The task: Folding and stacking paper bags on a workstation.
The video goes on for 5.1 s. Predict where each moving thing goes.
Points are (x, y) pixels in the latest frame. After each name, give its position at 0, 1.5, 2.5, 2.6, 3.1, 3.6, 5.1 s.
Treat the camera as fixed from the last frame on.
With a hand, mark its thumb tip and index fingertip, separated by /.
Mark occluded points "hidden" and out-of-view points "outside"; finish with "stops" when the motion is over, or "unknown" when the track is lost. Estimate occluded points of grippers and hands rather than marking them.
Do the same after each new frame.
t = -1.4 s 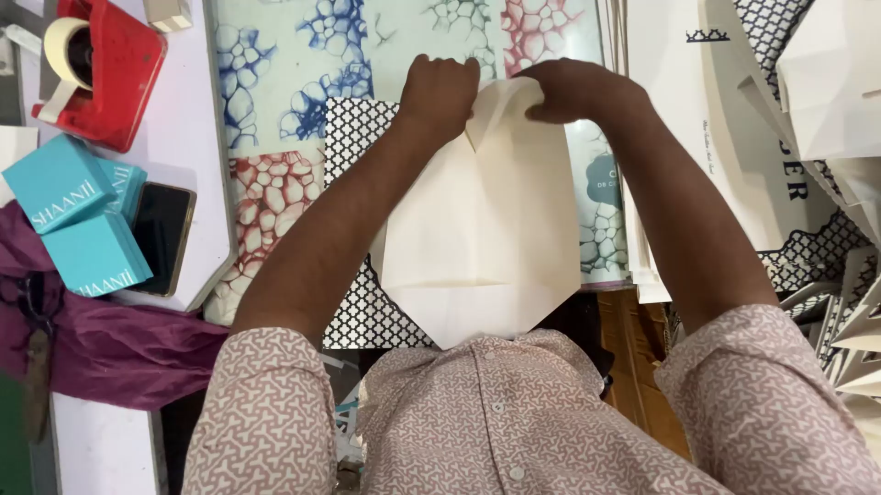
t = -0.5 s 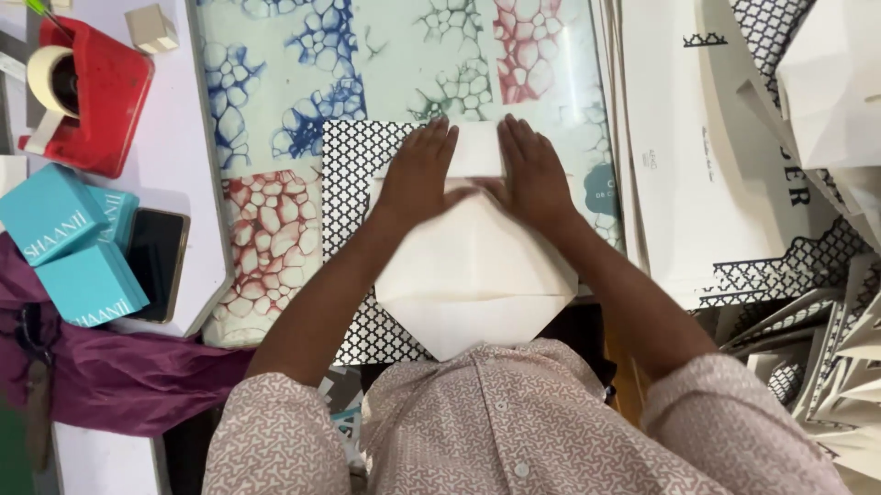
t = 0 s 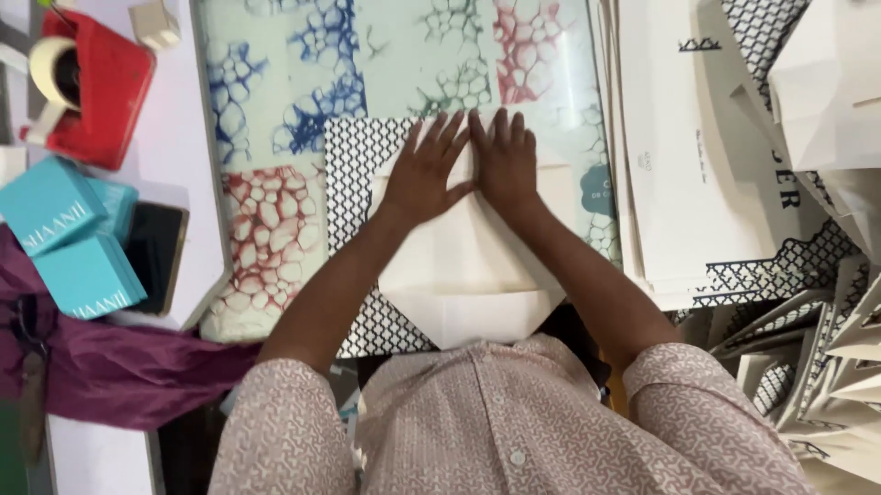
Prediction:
white AMBER paper bag with folded base: (454, 241) (437, 257) (447, 267) (448, 266) (443, 261) (444, 257) (409, 218)
left hand: (476, 186)/(469, 127) (472, 188)/(447, 135) (470, 209)/(466, 151) (469, 204)/(462, 150) (471, 202)/(469, 155) (467, 201)/(469, 156) (318, 141)/(315, 160)
right hand: (479, 153)/(477, 107) (487, 164)/(494, 122) (472, 209)/(473, 166) (473, 207)/(473, 164) (486, 188)/(494, 136) (484, 180)/(499, 131) (455, 259)/(458, 246)

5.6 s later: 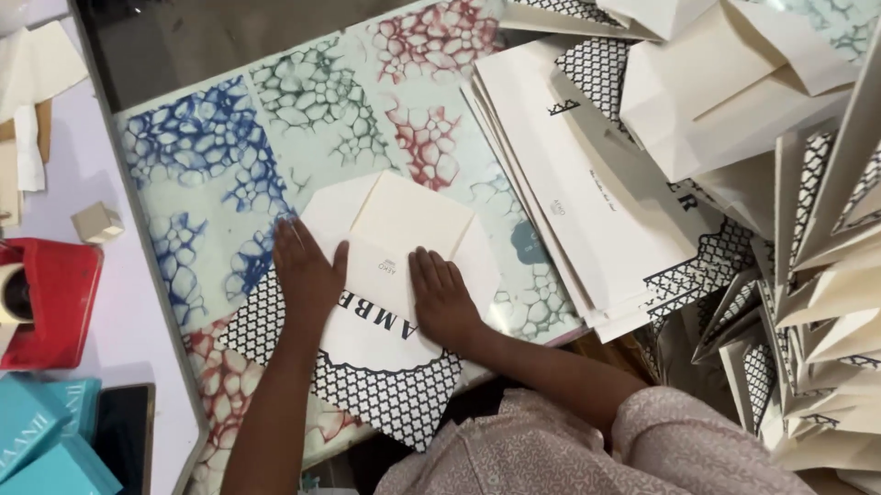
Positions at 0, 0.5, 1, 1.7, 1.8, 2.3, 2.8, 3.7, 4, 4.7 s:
white AMBER paper bag with folded base: (369, 302) (380, 310) (376, 315) (369, 341) (368, 339) (366, 323) (366, 330) (511, 128) (862, 140) (835, 145)
left hand: (341, 242)/(293, 218) (351, 229)/(329, 187) (365, 236)/(333, 204) (361, 243)/(349, 218) (334, 226)/(329, 205) (380, 250)/(342, 226) (384, 255)/(358, 228) (469, 342)/(458, 318) (463, 335)/(459, 307) (468, 330)/(463, 303)
right hand: (424, 301)/(417, 259) (426, 304)/(419, 258) (435, 296)/(438, 258) (430, 314)/(424, 261) (431, 330)/(413, 285) (328, 198)/(330, 198) (365, 249)/(351, 226) (682, 228)/(707, 208) (876, 134)/outside (537, 279)/(575, 239)

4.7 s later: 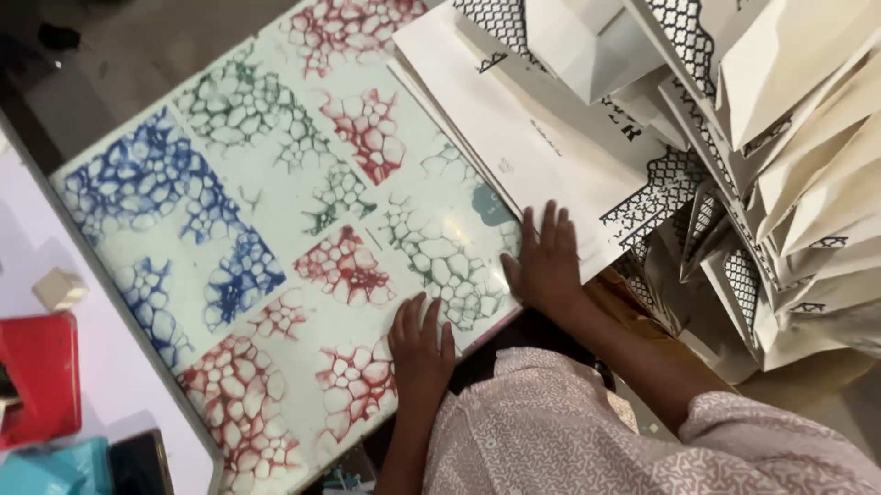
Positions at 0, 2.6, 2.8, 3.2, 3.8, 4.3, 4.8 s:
white AMBER paper bag with black lattice: (544, 138) (544, 138) (544, 138) (544, 138) (548, 137) (471, 167) (384, 317)
left hand: (445, 323)/(433, 297) (443, 310)/(433, 290) (442, 314)/(432, 293) (443, 317)/(434, 298) (444, 320)/(434, 299) (425, 333)/(421, 321) (249, 288)/(210, 276)

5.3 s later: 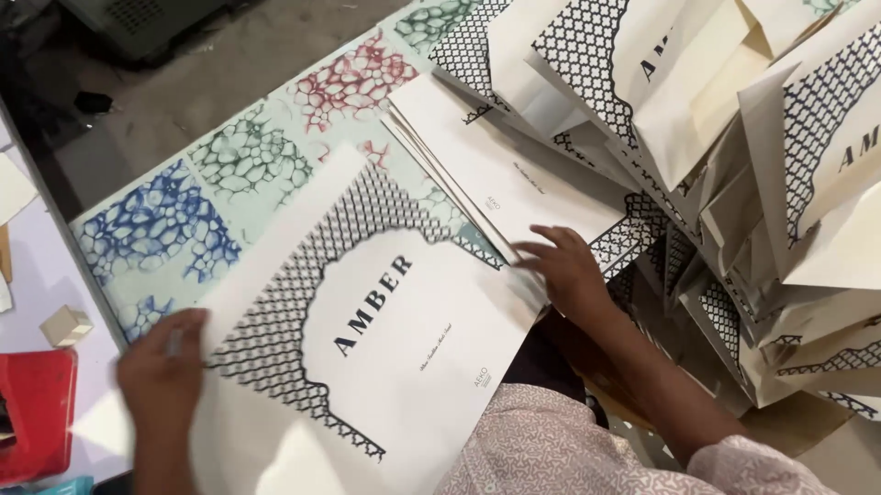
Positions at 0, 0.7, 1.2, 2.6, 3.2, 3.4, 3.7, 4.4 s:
white AMBER paper bag with black lattice: (392, 337) (358, 320) (318, 260) (356, 261) (336, 301) (281, 339) (339, 290) (334, 289)
left hand: (196, 324)/(195, 318) outside/(216, 455) unknown
right hand: (528, 266)/(515, 266) (291, 391)/(348, 344) (237, 470)/(304, 379) (340, 459)/(334, 442) outside/(418, 460) (422, 481)/(451, 396) outside/(421, 433) outside/(391, 451)

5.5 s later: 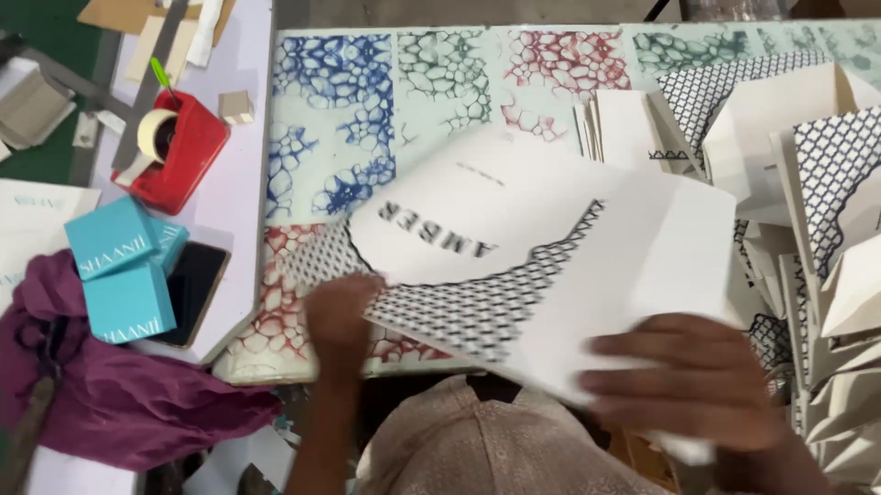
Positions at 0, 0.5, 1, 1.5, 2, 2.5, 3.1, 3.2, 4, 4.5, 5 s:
white AMBER paper bag with black lattice: (502, 261) (427, 226) (424, 219) (460, 241) (454, 237) (448, 245) (450, 235) (448, 234) (448, 243) (469, 247) (451, 241)
left hand: (377, 306)/(383, 296) (371, 355)/(321, 314) (363, 354)/(344, 338) (377, 366)/(339, 317) (388, 295)/(338, 271) (395, 298)/(357, 266) (376, 286)/(331, 265) (373, 283)/(328, 261) (365, 260)/(323, 236) (326, 305)/(315, 290) (321, 300)/(335, 289)
right hand: (607, 409)/(597, 394) (543, 302)/(549, 261) (590, 294)/(579, 266) (591, 335)/(583, 293) (569, 304)/(573, 278) (513, 190)/(546, 159) (561, 267)/(586, 244) (564, 264)/(581, 244) (563, 263)/(586, 241) (601, 262)/(596, 243) (582, 265)/(571, 272)

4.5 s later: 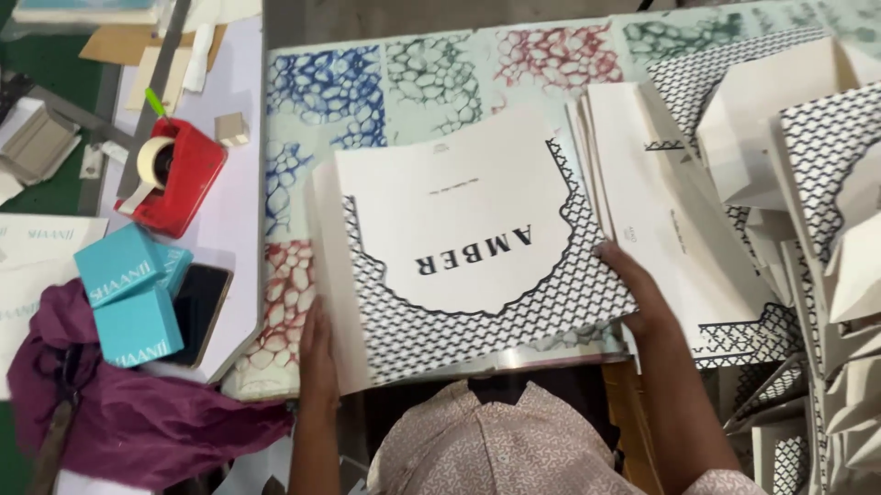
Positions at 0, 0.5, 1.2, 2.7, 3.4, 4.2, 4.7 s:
white AMBER paper bag with black lattice: (461, 247) (443, 243) (436, 247) (447, 247) (453, 209) (412, 235) (425, 238)
left hand: (323, 313)/(313, 299) (318, 308)/(332, 297) (421, 308)/(394, 270) (408, 191)/(377, 169) (351, 261)/(338, 253) (407, 211)/(407, 147) (462, 287)/(428, 209)
right hand: (594, 255)/(589, 236) (575, 259)/(566, 267) (488, 279)/(503, 235) (507, 285)/(536, 244) (570, 257)/(586, 241) (541, 241)/(546, 231) (527, 249)/(537, 234)

